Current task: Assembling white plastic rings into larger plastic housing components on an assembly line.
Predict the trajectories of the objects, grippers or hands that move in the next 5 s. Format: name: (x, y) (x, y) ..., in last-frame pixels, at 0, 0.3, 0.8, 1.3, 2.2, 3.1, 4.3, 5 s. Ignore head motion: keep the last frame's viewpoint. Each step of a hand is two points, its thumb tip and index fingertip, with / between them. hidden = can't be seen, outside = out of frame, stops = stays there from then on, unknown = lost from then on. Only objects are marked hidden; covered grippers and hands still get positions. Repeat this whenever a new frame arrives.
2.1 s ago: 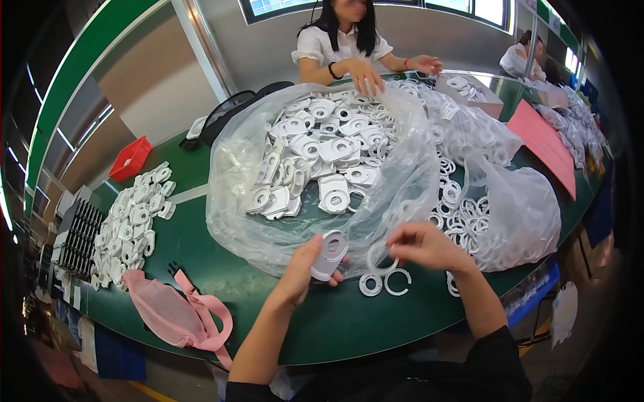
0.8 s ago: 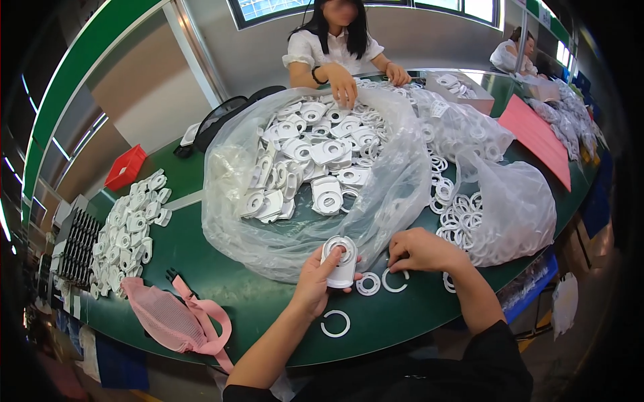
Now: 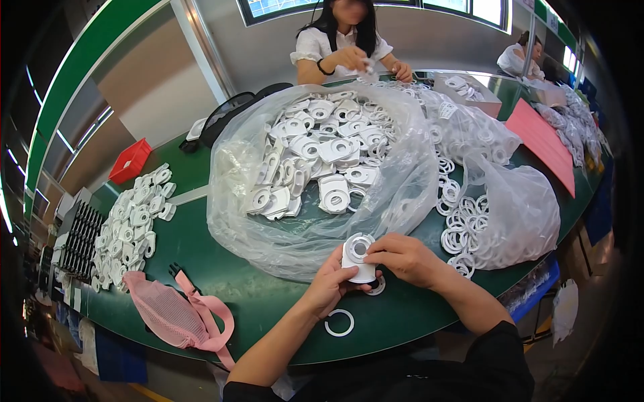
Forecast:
white plastic housing: (359, 260) (360, 263) (370, 275) (369, 269) (372, 272) (348, 249) hidden hidden
white plastic housing: (334, 193) (334, 193) (334, 193) (334, 193) (334, 193) (334, 193) (327, 191) (332, 256)
white split ring: (360, 248) (361, 251) (369, 264) (370, 258) (362, 269) (351, 237) hidden hidden
white flat ring insert: (359, 248) (361, 251) (369, 266) (370, 260) (362, 269) (351, 237) hidden hidden
left hand: (358, 268)/(360, 243) (359, 264)/(364, 247) (372, 273)/(373, 264) (359, 262)/(359, 258) (355, 260)/(356, 255) (332, 251)/(331, 232) (322, 192)/(310, 193) (322, 240)/(324, 234)
right hand: (384, 266)/(372, 260) (385, 267)/(374, 262) (379, 257)/(374, 252) (379, 245)/(375, 247) (373, 259)/(372, 257) (379, 244)/(375, 240) (383, 242)/(382, 237) (376, 249)/(374, 238)

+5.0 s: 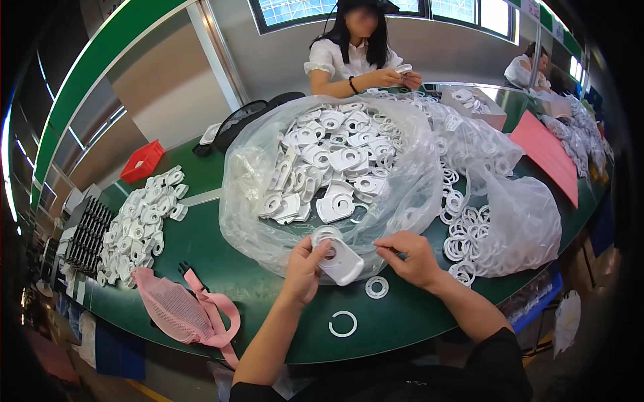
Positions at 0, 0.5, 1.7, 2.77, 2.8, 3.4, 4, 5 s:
white plastic housing: (339, 259) (374, 247) (360, 259) (365, 270) (364, 271) (361, 267) (367, 262) (368, 274)
white flat ring insert: (326, 239) (331, 244) (358, 248) (366, 258) (365, 259) (362, 258) (369, 253) (374, 264)
white split ring: (326, 238) (331, 244) (358, 247) (382, 233) (382, 235) (381, 238) (372, 251) (374, 264)
left hand: (330, 244)/(332, 239) (330, 243)/(338, 244) (351, 257)/(364, 250) (363, 264)/(373, 260) (362, 265)/(373, 260) (353, 258)/(368, 256) (367, 274)/(369, 250) (372, 277)/(371, 256)
right hand: (381, 254)/(379, 244) (381, 251)/(380, 228) (374, 263)/(372, 238) (387, 249)/(388, 241) (388, 252)/(388, 243) (393, 253)/(393, 244) (388, 245)/(382, 244) (377, 255)/(373, 249)

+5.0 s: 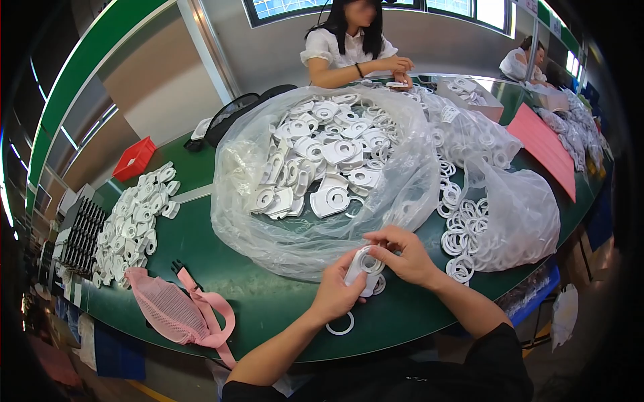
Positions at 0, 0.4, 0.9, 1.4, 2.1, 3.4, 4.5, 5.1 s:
white plastic housing: (364, 270) (369, 281) (374, 258) (378, 276) (370, 262) hidden hidden hidden
white plastic housing: (329, 197) (329, 197) (329, 197) (329, 197) (329, 197) (331, 193) (346, 258) (338, 253)
white flat ring insert: (376, 284) (376, 284) (376, 284) (376, 284) (376, 284) (376, 284) (364, 278) (332, 239)
white flat ring insert: (370, 259) (372, 273) (369, 249) (372, 274) (371, 252) hidden hidden hidden
white split ring: (370, 259) (372, 273) (369, 248) (372, 274) (371, 251) hidden hidden hidden
left hand: (368, 273)/(367, 251) (365, 267)/(363, 266) (357, 260)/(364, 255) (364, 266)/(364, 271) (372, 273)/(362, 246) (336, 214)/(332, 184) (343, 245)/(353, 238) (330, 241)/(346, 235)
right hand: (373, 250)/(369, 243) (374, 262)/(375, 259) (378, 247)/(369, 237) (373, 263)/(362, 258) (376, 244)/(382, 248) (388, 236)/(385, 229) (365, 269)/(360, 263) (346, 246)/(342, 235)

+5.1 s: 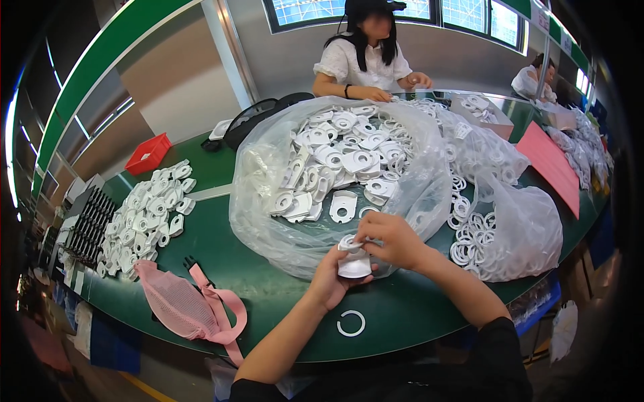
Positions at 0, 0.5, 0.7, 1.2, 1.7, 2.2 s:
white plastic housing: (353, 257) (345, 252) (349, 250) (366, 258) (368, 260) (369, 267)
white flat ring insert: (350, 242) (343, 240) (347, 240) (367, 247) (368, 250) (374, 257)
white split ring: (369, 214) (368, 216) (374, 211) (368, 246) (368, 249) (373, 257)
left hand: (346, 246)/(360, 241) (342, 242)/(348, 235) (349, 249)/(353, 236) (367, 272)/(368, 242) (368, 261)/(369, 243) (371, 268)/(372, 248)
right hand: (360, 251)/(357, 240) (367, 224)/(371, 219) (369, 218)/(374, 215) (381, 239)/(378, 240) (381, 241)/(383, 245) (377, 245)/(376, 245)

